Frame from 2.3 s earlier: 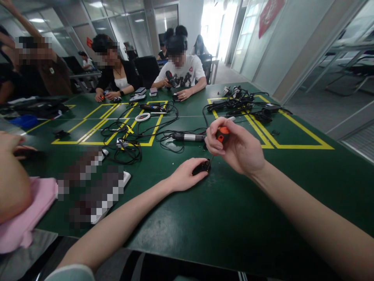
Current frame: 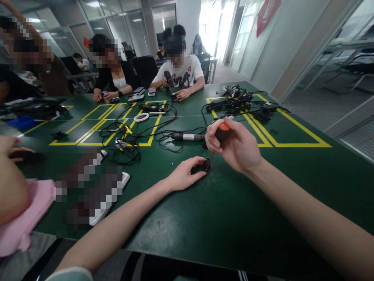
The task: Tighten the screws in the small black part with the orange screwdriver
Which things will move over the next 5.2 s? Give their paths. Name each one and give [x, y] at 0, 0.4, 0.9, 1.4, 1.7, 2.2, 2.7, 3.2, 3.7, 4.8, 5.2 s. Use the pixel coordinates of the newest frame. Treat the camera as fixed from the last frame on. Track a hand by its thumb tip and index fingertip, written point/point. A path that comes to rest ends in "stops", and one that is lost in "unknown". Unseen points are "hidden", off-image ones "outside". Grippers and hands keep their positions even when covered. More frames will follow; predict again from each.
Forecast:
orange and black screwdriver: [221, 135] [221, 137] [221, 137] [221, 137] [220, 138] [220, 137] [219, 137] [235, 130] [240, 133] [225, 178] [225, 178]
small black plastic part: [201, 167] [201, 167] [201, 166] [202, 167] [202, 167] [201, 166] [201, 167] [202, 167] [203, 162] [190, 162] [192, 163]
left hand: [206, 174]/[208, 163] [206, 173]/[208, 162] [206, 173]/[209, 163] [206, 173]/[209, 163] [206, 173]/[209, 163] [206, 173]/[208, 163] [206, 173]/[208, 163] [206, 173]/[208, 163] [204, 166]/[203, 163] [196, 153]/[189, 161] [197, 154]/[190, 162]
right hand: [221, 114]/[213, 135] [220, 116]/[218, 135] [220, 117]/[217, 136] [219, 119]/[215, 136] [220, 120]/[216, 131] [222, 118]/[217, 131] [220, 120]/[216, 134] [241, 102]/[227, 119] [227, 112]/[230, 119] [192, 162]/[192, 161] [193, 166]/[193, 162]

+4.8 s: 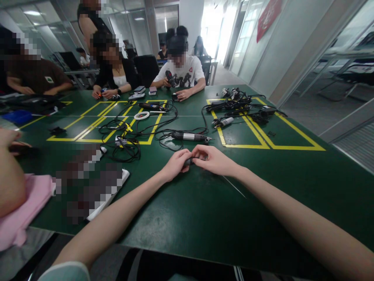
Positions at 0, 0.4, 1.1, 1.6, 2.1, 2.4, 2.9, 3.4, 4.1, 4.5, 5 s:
orange and black screwdriver: [224, 177] [224, 177] [224, 177] [224, 177] [224, 177] [215, 169] [225, 139] [211, 139] stops
left hand: [196, 152]/[189, 160] [197, 154]/[190, 161] [184, 148]/[180, 157] [190, 148]/[189, 155] [194, 161]/[196, 159] [197, 172]/[197, 165] [198, 173]/[194, 167] stops
right hand: [192, 161]/[192, 161] [193, 165]/[193, 161] [192, 162]/[191, 155] [189, 158]/[189, 152] [201, 165]/[196, 160] [206, 165]/[204, 158] [219, 132]/[212, 122] [207, 141]/[197, 124] [206, 144]/[195, 128] [205, 145]/[193, 129] [204, 141]/[192, 123]

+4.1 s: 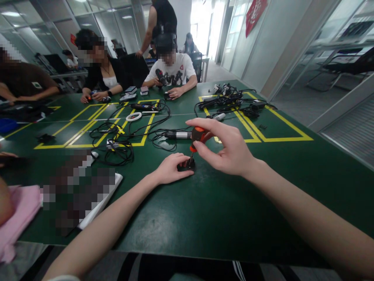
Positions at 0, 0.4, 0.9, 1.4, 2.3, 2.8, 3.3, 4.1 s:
left hand: [194, 173]/[190, 167] [194, 173]/[190, 167] [195, 173]/[189, 168] [194, 173]/[192, 165] [194, 172]/[189, 167] [185, 170]/[192, 165] [186, 170]/[192, 165] [187, 173]/[191, 165]
right hand: [196, 142]/[183, 127] [195, 143]/[183, 128] [194, 139]/[181, 122] [190, 141]/[181, 124] [195, 134]/[183, 129] [191, 138]/[181, 126] stops

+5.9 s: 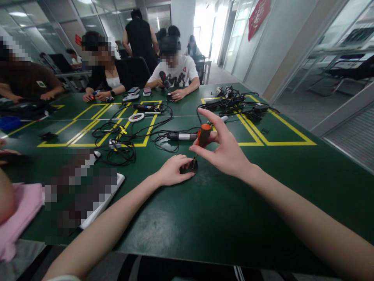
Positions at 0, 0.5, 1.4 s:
right hand: [190, 149]/[191, 114] [198, 137]/[189, 126] [209, 129]/[205, 143]

